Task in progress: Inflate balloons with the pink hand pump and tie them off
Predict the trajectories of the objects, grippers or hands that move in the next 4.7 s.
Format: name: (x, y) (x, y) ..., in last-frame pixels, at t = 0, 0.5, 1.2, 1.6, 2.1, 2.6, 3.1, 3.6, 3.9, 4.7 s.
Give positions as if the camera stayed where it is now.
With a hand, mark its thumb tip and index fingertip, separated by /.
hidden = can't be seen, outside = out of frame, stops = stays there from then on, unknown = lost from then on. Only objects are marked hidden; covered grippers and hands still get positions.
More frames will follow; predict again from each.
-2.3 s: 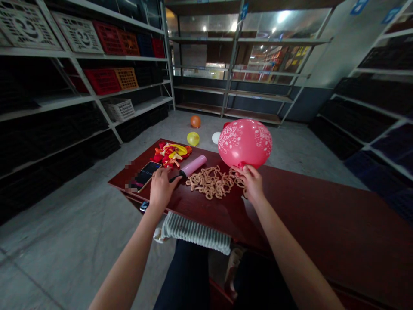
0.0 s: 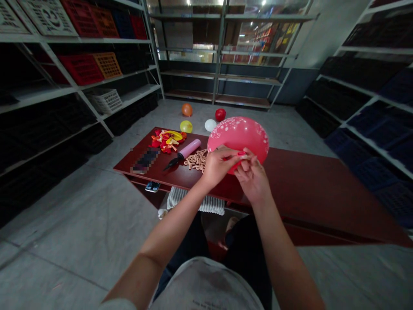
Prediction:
pink Happy Birthday balloon: (238, 140) (254, 126) (257, 113) (253, 117) (253, 124) (263, 104) (258, 115) (247, 123) (247, 126) (243, 126)
short piece of beige string: (246, 158) (243, 141) (237, 151) (236, 147) (240, 146) (246, 146) (250, 145) (236, 142) stops
left hand: (244, 156)/(246, 157) (238, 136)/(239, 139) (246, 133)/(244, 133) (240, 131)/(238, 132) (232, 134)/(232, 137) (242, 138)/(242, 143) (247, 146)/(247, 148) (235, 134)/(231, 139) (237, 138)/(235, 142) (239, 139)/(237, 140)
right hand: (252, 155)/(243, 154) (249, 145)/(244, 140) (228, 153)/(227, 149) (234, 150)/(229, 154) (243, 145)/(240, 157) (250, 138)/(250, 151) (258, 136)/(257, 153) (240, 149)/(240, 146) (242, 139)/(239, 146) (238, 144)/(235, 150)

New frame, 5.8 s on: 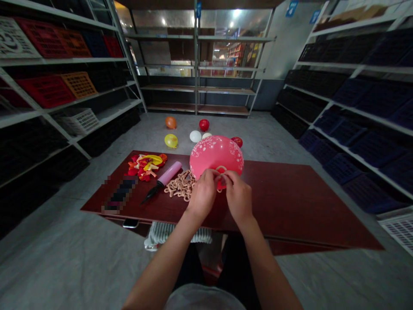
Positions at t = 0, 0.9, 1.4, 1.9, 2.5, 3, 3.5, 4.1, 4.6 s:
pink Happy Birthday balloon: (217, 157) (227, 158) (219, 150) (233, 154) (225, 148) (225, 156) (216, 151) (213, 113) (216, 144)
short piece of beige string: (221, 171) (218, 174) (217, 178) (209, 177) (208, 180) (201, 182) (216, 182) hidden hidden
left hand: (218, 176)/(219, 176) (218, 177)/(217, 171) (218, 177)/(218, 179) (203, 165)/(203, 174) (205, 171)/(207, 171) (191, 164)/(195, 170) (209, 174)/(213, 179) (215, 147)/(214, 137) (167, 167)/(165, 160)
right hand: (226, 175)/(220, 174) (221, 176)/(219, 176) (220, 178)/(217, 180) (214, 183)/(212, 184) (213, 181)/(213, 183) (209, 188)/(209, 193) (225, 185)/(223, 183) (233, 186)/(229, 186) (201, 191)/(198, 191)

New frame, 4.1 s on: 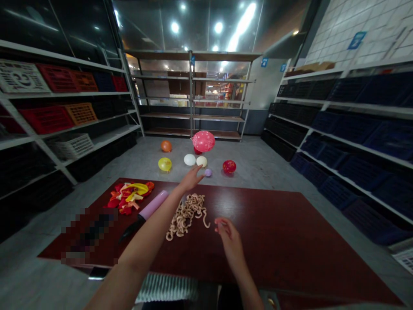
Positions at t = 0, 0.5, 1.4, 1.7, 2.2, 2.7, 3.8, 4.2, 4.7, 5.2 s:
pink Happy Birthday balloon: (203, 141) (208, 172) stops
pink hand pump: (149, 210) (149, 210) (143, 211) (147, 202) (164, 221) (200, 216) (201, 239) (197, 252) (195, 257) (192, 253)
red balloon with gold print: hidden hidden hidden (128, 210) (137, 219) (191, 209) (169, 201) (162, 207) (162, 209) (166, 210)
left hand: (204, 176)/(203, 166) (151, 198)/(151, 191) unknown
right hand: (219, 222)/(215, 222) (184, 229)/(181, 228) (153, 211)/(145, 209) (160, 202)/(151, 195) (172, 215)/(174, 211) (206, 209)/(200, 211) (206, 227)/(199, 235) (201, 235)/(195, 244) (198, 239)/(196, 247) (196, 237)/(195, 236)

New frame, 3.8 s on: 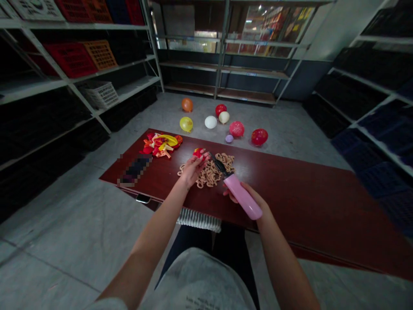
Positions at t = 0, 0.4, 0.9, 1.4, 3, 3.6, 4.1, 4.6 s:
pink hand pump: (239, 191) (235, 200) (232, 204) (229, 200) (239, 174) (242, 170) (246, 170) (235, 172)
red balloon with gold print: (200, 154) (193, 159) (195, 160) (199, 161) hidden (187, 109) (218, 127) (193, 135)
left hand: (203, 158)/(203, 153) (196, 158)/(195, 155) (201, 162)/(202, 157) (207, 165)/(210, 160) unknown
right hand: (239, 183)/(229, 188) (234, 188)/(224, 195) (230, 191)/(226, 197) (228, 189)/(225, 188) (240, 180)/(244, 175) (241, 179)/(245, 178) (243, 178)/(247, 179) (237, 181)/(243, 180)

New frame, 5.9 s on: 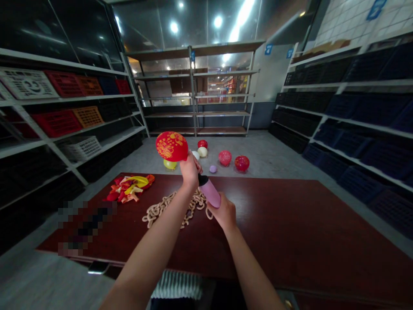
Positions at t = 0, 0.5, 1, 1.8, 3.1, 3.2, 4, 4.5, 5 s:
pink hand pump: (208, 189) (197, 194) (192, 199) (205, 192) (189, 203) (191, 201) (206, 194) (197, 199) (193, 202)
red balloon with gold print: (172, 146) (146, 163) (100, 167) (148, 149) (88, 192) (85, 190) (152, 178) (130, 185) (131, 182)
left hand: (189, 148)/(193, 162) (171, 165)/(167, 171) (135, 164)/(130, 170) (174, 146)/(178, 164) (124, 184)/(118, 191) (122, 180)/(118, 188) (176, 170)/(180, 181) (159, 180)/(157, 187) unknown
right hand: (210, 201)/(215, 197) (204, 205)/(208, 200) (202, 209)/(204, 203) (208, 203)/(212, 197) (200, 210)/(203, 202) (201, 209)/(204, 200) (210, 201)/(214, 191) (207, 206)/(209, 197) (204, 209)/(205, 201)

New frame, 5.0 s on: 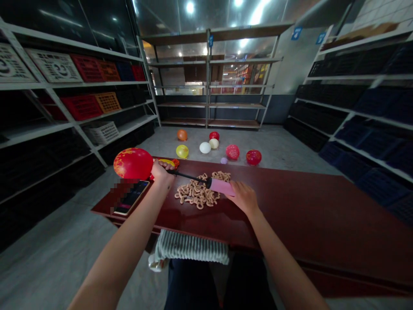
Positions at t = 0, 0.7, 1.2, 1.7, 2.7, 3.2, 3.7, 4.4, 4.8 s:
pink hand pump: (218, 185) (228, 182) (228, 183) (219, 187) (229, 180) (223, 183) (220, 187) (229, 179) (231, 179)
red balloon with gold print: (170, 160) (177, 154) (179, 164) (182, 159) (187, 150) (175, 160) (137, 165) (159, 130) (193, 141)

